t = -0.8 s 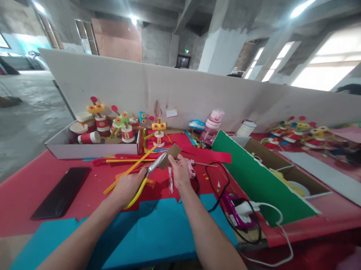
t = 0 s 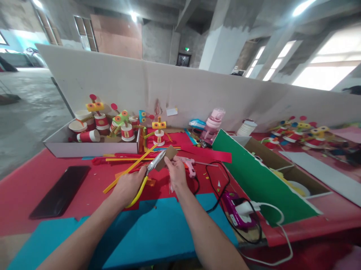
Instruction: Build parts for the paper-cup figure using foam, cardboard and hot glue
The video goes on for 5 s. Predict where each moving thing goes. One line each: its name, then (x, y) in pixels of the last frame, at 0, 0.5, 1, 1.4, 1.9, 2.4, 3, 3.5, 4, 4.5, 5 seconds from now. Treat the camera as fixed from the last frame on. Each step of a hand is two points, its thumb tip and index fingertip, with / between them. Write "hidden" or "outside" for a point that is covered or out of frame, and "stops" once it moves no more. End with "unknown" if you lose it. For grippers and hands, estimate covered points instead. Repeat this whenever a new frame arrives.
scissors with red and yellow handles: (147, 171) (147, 172) (147, 171) (146, 171) (145, 172) (146, 173) (145, 172) (145, 172) (146, 172) (136, 162) (129, 161)
small brown cardboard strip: (166, 157) (167, 157) (168, 158) (164, 161) (162, 161) (162, 162) (161, 163) stops
left hand: (143, 178)/(144, 171) (142, 180)/(145, 173) (141, 180)/(144, 172) (141, 180)/(145, 173) (139, 180)/(143, 169) (143, 179)/(145, 172) (140, 181)/(143, 166) (138, 180)/(143, 168) (140, 179)/(144, 169) (134, 171)/(133, 159) (127, 166)/(127, 160)
right hand: (166, 157)/(164, 155) (166, 156)/(164, 154) (169, 155)/(168, 161) (164, 157)/(164, 163) (162, 159)/(163, 163) (163, 158)/(162, 162) (161, 160)/(161, 163) (158, 161)/(157, 162) (158, 161)/(157, 162) (164, 157)/(165, 159) (162, 162)/(162, 159)

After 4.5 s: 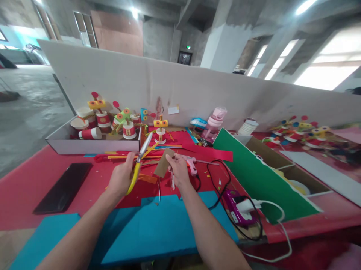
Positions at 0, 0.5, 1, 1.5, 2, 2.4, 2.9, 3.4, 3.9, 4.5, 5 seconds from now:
scissors with red and yellow handles: (138, 160) (132, 159) (117, 172) (89, 185) (94, 184) (115, 174) stops
small brown cardboard strip: (164, 164) (163, 163) (164, 162) (164, 162) (163, 163) (162, 164) (150, 159) (137, 156) (142, 158) (142, 156) (149, 160)
long yellow strip: (143, 155) (143, 155) (143, 155) (143, 155) (146, 175) (136, 180) stops
left hand: (137, 168)/(136, 157) (129, 164)/(129, 158) (115, 177)/(116, 171) (86, 189)/(87, 179) (91, 190)/(92, 180) (112, 178)/(112, 173) (150, 153)/(148, 157) (149, 157)/(145, 165) (152, 161)/(150, 168) (151, 157)/(147, 169) (155, 160)/(154, 171)
right hand: (166, 155)/(167, 157) (164, 159)/(164, 157) (164, 160)/(162, 157) (164, 159)/(164, 155) (164, 159)/(163, 156) (163, 160)/(162, 157) (164, 156)/(162, 158) (146, 163)/(147, 167) (150, 165)/(150, 168) (151, 162)/(150, 172) (163, 157)/(159, 167)

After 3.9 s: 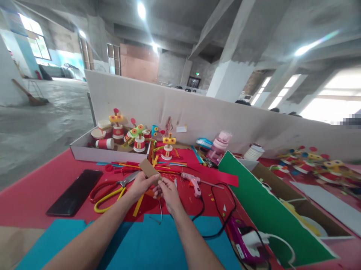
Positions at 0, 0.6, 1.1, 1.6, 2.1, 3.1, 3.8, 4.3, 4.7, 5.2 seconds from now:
small brown cardboard strip: (150, 172) (151, 170) (156, 175) (157, 180) (155, 177) (159, 176) (163, 180) (163, 177) stops
left hand: (159, 176)/(157, 182) (159, 172)/(154, 183) (163, 175)/(160, 186) (163, 180)/(163, 182) (163, 175)/(157, 188) (164, 175)/(158, 187) (164, 182)/(163, 186) (164, 175)/(158, 189) (161, 174)/(157, 185) (163, 177)/(162, 186)
right hand: (157, 179)/(156, 182) (159, 177)/(156, 187) (170, 173)/(165, 183) (165, 178)/(162, 186) (166, 174)/(164, 185) (168, 173)/(165, 184) (167, 175)/(162, 182) unknown

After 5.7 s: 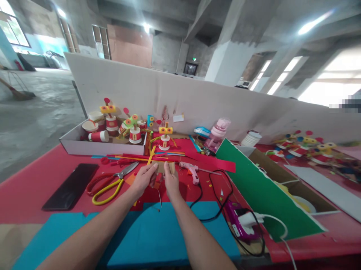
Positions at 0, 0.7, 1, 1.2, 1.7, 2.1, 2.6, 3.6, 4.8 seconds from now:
left hand: (159, 164)/(155, 175) (160, 167)/(161, 174) (162, 166)/(159, 175) (160, 165)/(156, 175) (161, 168)/(157, 177) (162, 170)/(162, 176) (162, 167)/(159, 176) (163, 168)/(163, 176) (156, 166)/(157, 171)
right hand: (167, 162)/(162, 171) (166, 165)/(161, 172) (166, 164)/(161, 167) (165, 163)/(160, 168) (167, 163)/(161, 174) (165, 167)/(160, 172) (166, 164)/(162, 172) (165, 164)/(163, 172) (157, 170)/(156, 167)

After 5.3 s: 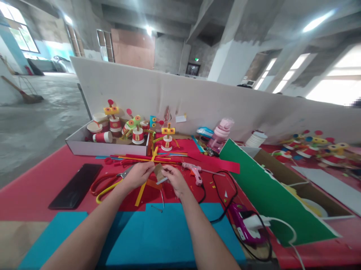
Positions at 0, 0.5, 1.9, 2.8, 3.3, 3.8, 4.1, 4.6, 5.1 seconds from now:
small brown cardboard strip: (160, 174) (165, 163) (159, 178) stops
left hand: (155, 169)/(152, 174) (162, 167)/(159, 174) (157, 173)/(159, 170) (153, 171)/(154, 174) (155, 170)/(156, 169) (156, 167)/(157, 170) (153, 168)/(154, 168) (153, 172)/(154, 174) (155, 172)/(158, 170)
right hand: (160, 170)/(160, 170) (165, 165)/(163, 165) (159, 174)/(155, 172) (160, 175)/(156, 176) (159, 175)/(155, 175) (158, 174)/(154, 175) (161, 173)/(156, 171) (161, 173)/(156, 173) (159, 174)/(156, 175)

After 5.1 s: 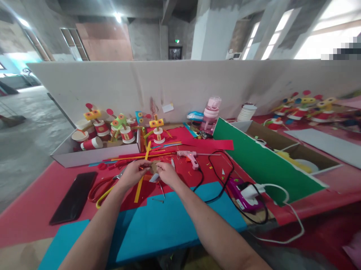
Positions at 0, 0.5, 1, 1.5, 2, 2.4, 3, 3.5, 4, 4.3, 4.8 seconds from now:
small brown cardboard strip: (155, 170) (154, 171) (154, 172) (154, 172) (153, 172) (155, 164) (154, 165) (154, 170) (156, 165) (159, 159) (154, 167)
left hand: (149, 168)/(152, 165) (148, 169)/(149, 170) (149, 168)/(151, 171) (150, 168)/(153, 165) (149, 168)/(152, 168) (146, 157)/(146, 158) (150, 163)/(150, 159) (147, 170)/(150, 170) (151, 164)/(152, 162) (153, 163)/(155, 166) (148, 164)/(147, 165)
right hand: (155, 168)/(152, 170) (154, 169)/(150, 170) (155, 168)/(151, 170) (154, 169)/(152, 171) (154, 171)/(150, 172) (157, 161)/(153, 159) (157, 162)/(155, 164) (157, 169)/(156, 172) (157, 164)/(155, 163) (162, 159)/(163, 155) (158, 160)/(154, 162)

